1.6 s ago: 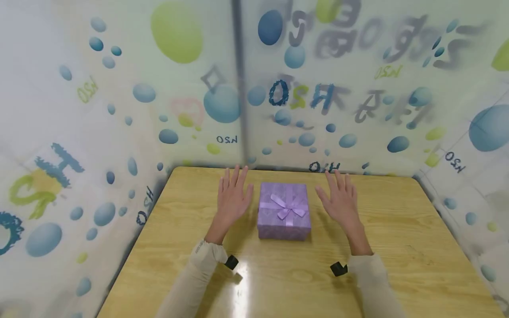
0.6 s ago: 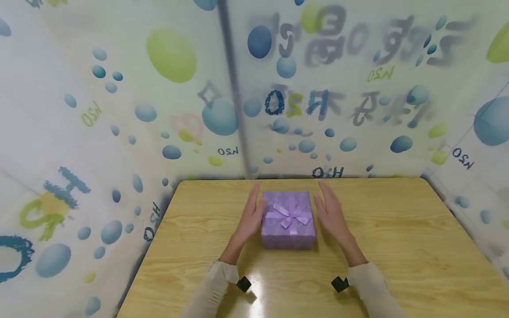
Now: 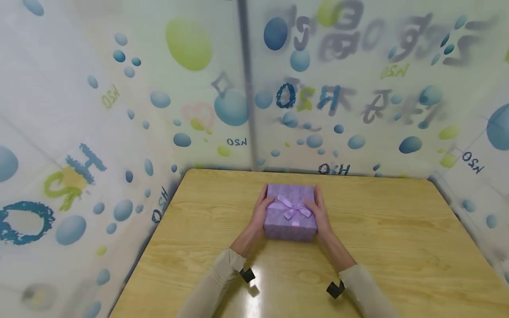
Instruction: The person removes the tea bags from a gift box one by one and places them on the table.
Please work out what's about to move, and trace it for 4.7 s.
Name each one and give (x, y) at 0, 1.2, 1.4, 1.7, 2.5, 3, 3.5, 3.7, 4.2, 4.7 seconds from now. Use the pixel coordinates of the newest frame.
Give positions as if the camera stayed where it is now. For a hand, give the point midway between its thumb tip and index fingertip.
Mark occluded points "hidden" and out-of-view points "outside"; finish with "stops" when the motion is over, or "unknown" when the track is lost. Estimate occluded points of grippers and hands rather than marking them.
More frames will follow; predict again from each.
purple gift box lid with ribbon bow: (291, 207) (293, 205) (293, 205) (293, 203) (294, 201) (292, 198) (283, 197) (275, 195) (257, 192) (243, 193)
left hand: (266, 189) (269, 192) (270, 192) (270, 191) (269, 189) (267, 185) (259, 187) (251, 188) (235, 186) (219, 186)
right hand: (308, 192) (310, 194) (310, 194) (311, 192) (316, 187) (313, 186) (305, 190) (296, 189) (273, 190) (255, 198)

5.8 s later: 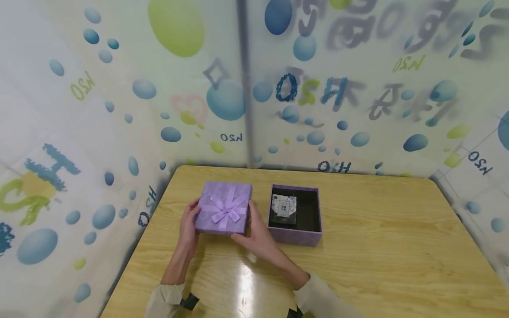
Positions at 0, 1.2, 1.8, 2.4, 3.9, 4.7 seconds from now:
left hand: (195, 203) (193, 207) (194, 207) (194, 208) (247, 189) (266, 197)
right hand: (236, 216) (232, 218) (233, 219) (235, 215) (290, 193) (299, 194)

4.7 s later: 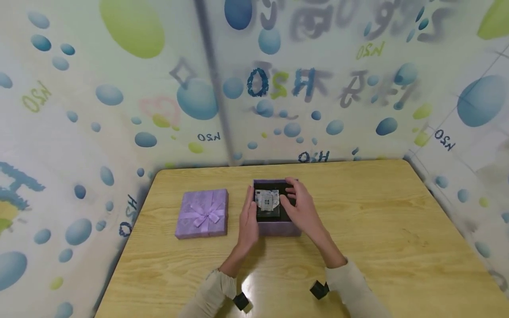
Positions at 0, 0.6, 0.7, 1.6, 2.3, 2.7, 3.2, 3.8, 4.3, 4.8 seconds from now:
white and black tea bag packet: (267, 203) (267, 203) (267, 203) (264, 203) (264, 204) (264, 200) (263, 199) (263, 197) (263, 194) (266, 191)
right hand: (279, 187) (272, 194) (272, 196) (266, 212) (265, 209) (266, 204) (261, 197) (263, 195) (266, 191) (270, 185)

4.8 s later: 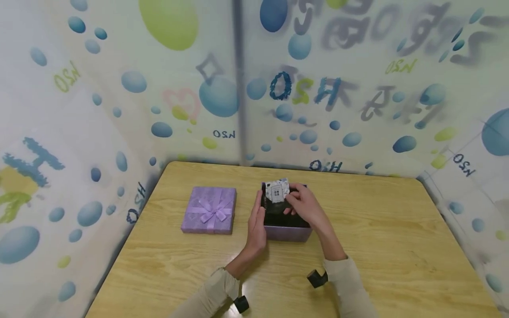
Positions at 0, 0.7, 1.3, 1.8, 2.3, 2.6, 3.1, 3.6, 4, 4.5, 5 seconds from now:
white and black tea bag packet: (277, 194) (292, 186) (315, 184) (326, 185) (329, 190) (328, 192) (329, 195) stops
right hand: (282, 189) (298, 183) (320, 184) (330, 185) (333, 191) (332, 193) (334, 196) (334, 197) (334, 197) (335, 199) (338, 200)

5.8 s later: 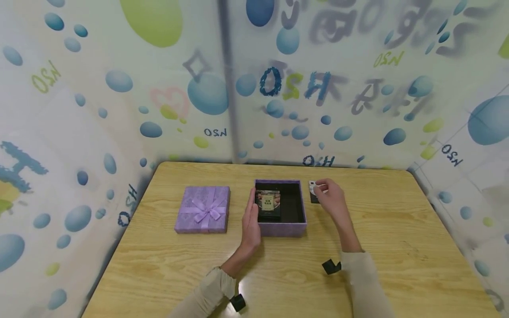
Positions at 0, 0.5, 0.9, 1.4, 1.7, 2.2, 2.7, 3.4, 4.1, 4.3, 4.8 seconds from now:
dark floral tea bag packet with yellow label: (269, 203) (269, 203) (269, 203) (269, 203) (266, 203) (267, 203) (267, 200) (267, 197) (268, 195) (268, 193) (269, 191)
right hand: (312, 186) (293, 186) (277, 193) (267, 195) (266, 199) (268, 200) (269, 197) (269, 195) (271, 188) (272, 186) (276, 184)

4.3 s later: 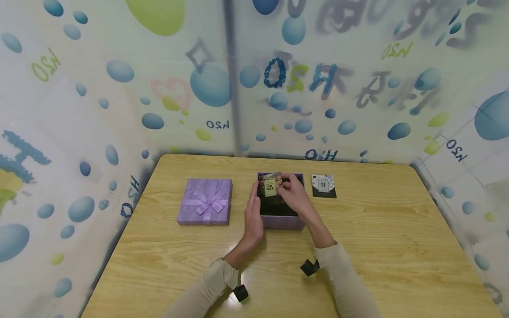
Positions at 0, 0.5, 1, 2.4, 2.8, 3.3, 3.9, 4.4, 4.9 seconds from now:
dark floral tea bag packet with yellow label: (270, 187) (272, 184) (278, 180) (313, 174) (322, 173) (335, 172) (347, 175) (351, 179) (351, 184)
right hand: (275, 180) (279, 178) (286, 174) (321, 170) (331, 170) (344, 170) (355, 174) (360, 177) (359, 183)

